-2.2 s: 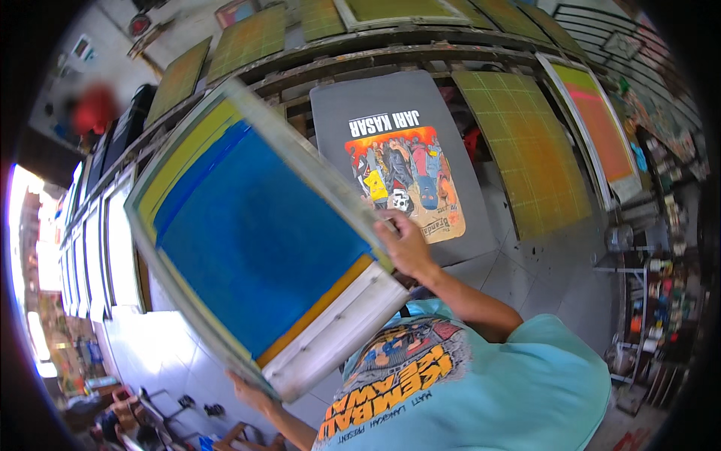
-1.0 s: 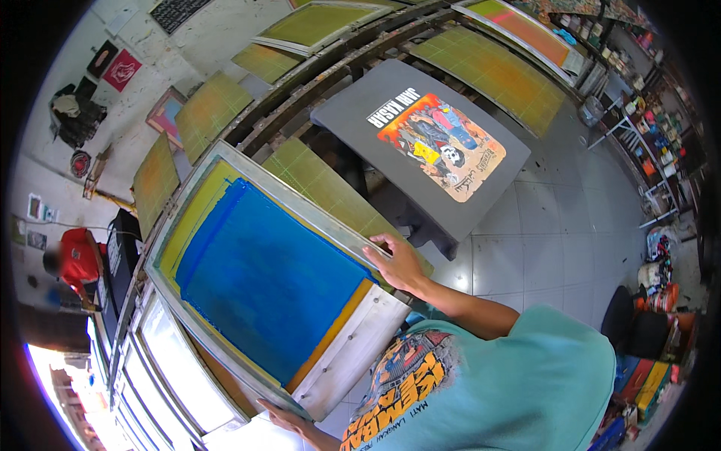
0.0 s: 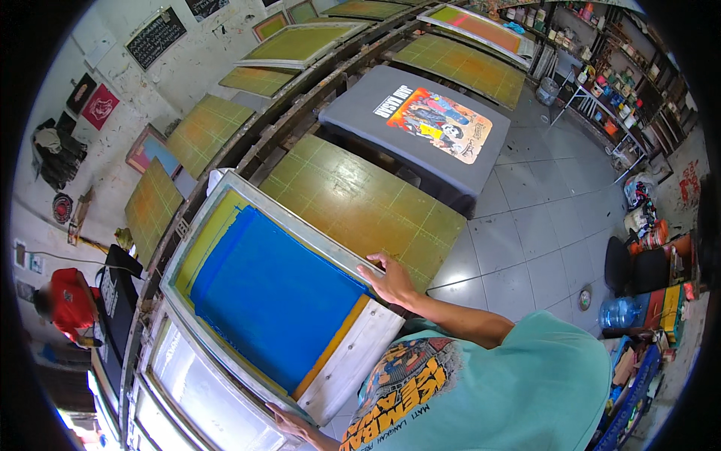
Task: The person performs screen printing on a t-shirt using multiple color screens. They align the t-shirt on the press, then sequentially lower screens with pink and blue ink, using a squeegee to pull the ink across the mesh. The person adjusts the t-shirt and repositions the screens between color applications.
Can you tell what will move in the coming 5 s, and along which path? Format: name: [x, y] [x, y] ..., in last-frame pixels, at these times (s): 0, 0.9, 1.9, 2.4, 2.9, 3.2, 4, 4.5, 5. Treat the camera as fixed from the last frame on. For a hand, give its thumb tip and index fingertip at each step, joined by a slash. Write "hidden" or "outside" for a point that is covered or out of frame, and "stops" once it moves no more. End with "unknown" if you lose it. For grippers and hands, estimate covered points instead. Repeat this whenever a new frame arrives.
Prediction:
left hand: [266, 403]/[285, 407] [255, 400]/[275, 417] [235, 398]/[246, 407] [230, 403]/[235, 404] [288, 397]/[292, 397] [335, 410]/[339, 414] [330, 401]/[336, 396] [328, 405]/[334, 396] [324, 409]/[331, 395]
right hand: [358, 269]/[372, 259] [343, 277]/[360, 267] [341, 291]/[357, 276] [369, 275]/[372, 255] [368, 272]/[373, 243] stops

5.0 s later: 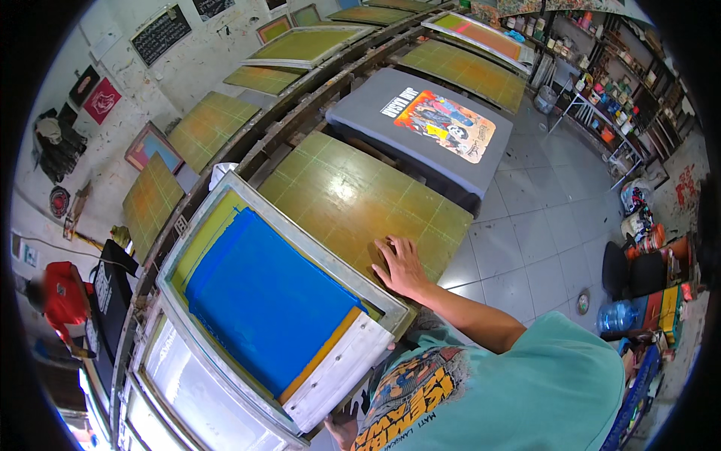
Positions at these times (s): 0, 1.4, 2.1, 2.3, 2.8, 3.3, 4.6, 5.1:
left hand: [326, 411]/[333, 397] [327, 415]/[329, 396] [322, 413]/[322, 396] [313, 412]/[315, 397] [289, 403]/[295, 400] [291, 401]/[290, 419] [296, 411]/[277, 427] [296, 410]/[280, 424]

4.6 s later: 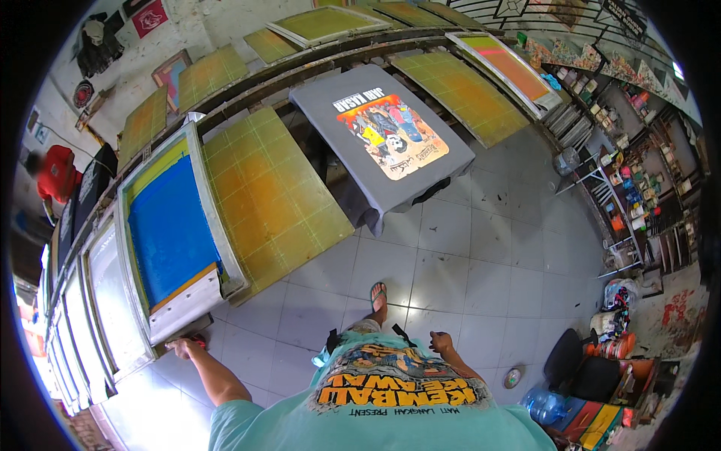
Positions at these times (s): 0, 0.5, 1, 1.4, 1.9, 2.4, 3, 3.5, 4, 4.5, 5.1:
left hand: [181, 340]/[162, 345] [182, 340]/[165, 344] [184, 340]/[164, 345] [186, 336]/[167, 342] [183, 339]/[172, 342] [181, 340]/[166, 342] [184, 338]/[172, 341] [187, 339]/[166, 344] [183, 339]/[169, 340] [178, 327]/[183, 333] [111, 296]/[117, 295]
right hand: [429, 331]/[429, 337] [419, 338]/[419, 344] [413, 350]/[416, 355] [413, 342]/[416, 348] [418, 342]/[424, 349] [414, 341]/[418, 347] [418, 343]/[421, 348] [413, 344]/[416, 350] [413, 342]/[416, 348] [413, 347]/[416, 353] [404, 289]/[407, 281]

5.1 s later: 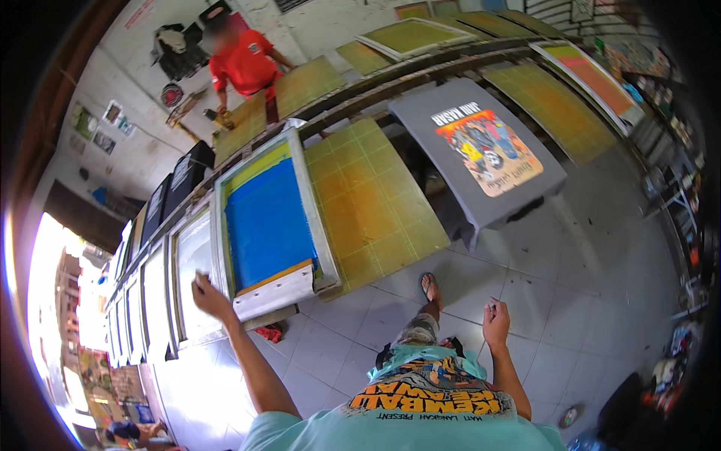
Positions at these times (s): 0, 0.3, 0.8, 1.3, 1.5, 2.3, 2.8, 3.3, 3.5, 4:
yellow corded heat gun: [222, 117] [222, 117] [222, 117] [222, 117] [222, 117] [222, 117] [222, 117] [210, 66] [223, 59] [291, 74]
left hand: [197, 275]/[204, 275] [213, 198]/[215, 200] [235, 140]/[234, 152] [225, 132]/[224, 144] [223, 135]/[223, 146] [211, 79]/[191, 101] [214, 52]/[185, 77] [232, 49]/[216, 58] [244, 43]/[231, 50] [333, 55]/[322, 54]
right hand: [487, 307]/[491, 300] [455, 254]/[457, 247] [413, 214]/[413, 206] [440, 198]/[440, 192] [443, 194]/[443, 188] [457, 189]/[456, 184] [455, 175]/[454, 170] [448, 159]/[448, 154] [455, 157]/[456, 152] [382, 109]/[387, 81]

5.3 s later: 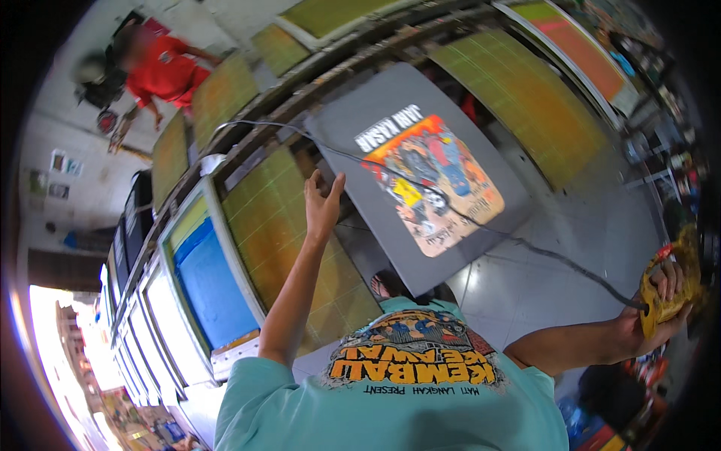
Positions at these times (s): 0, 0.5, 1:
yellow corded heat gun: [669, 282] [669, 284] [559, 249]
left hand: [341, 177]/[316, 173] [427, 271]/[421, 261] [413, 273]/[395, 274]
right hand: [684, 304]/[686, 276] [655, 318]/[645, 288] [552, 290]/[553, 276]

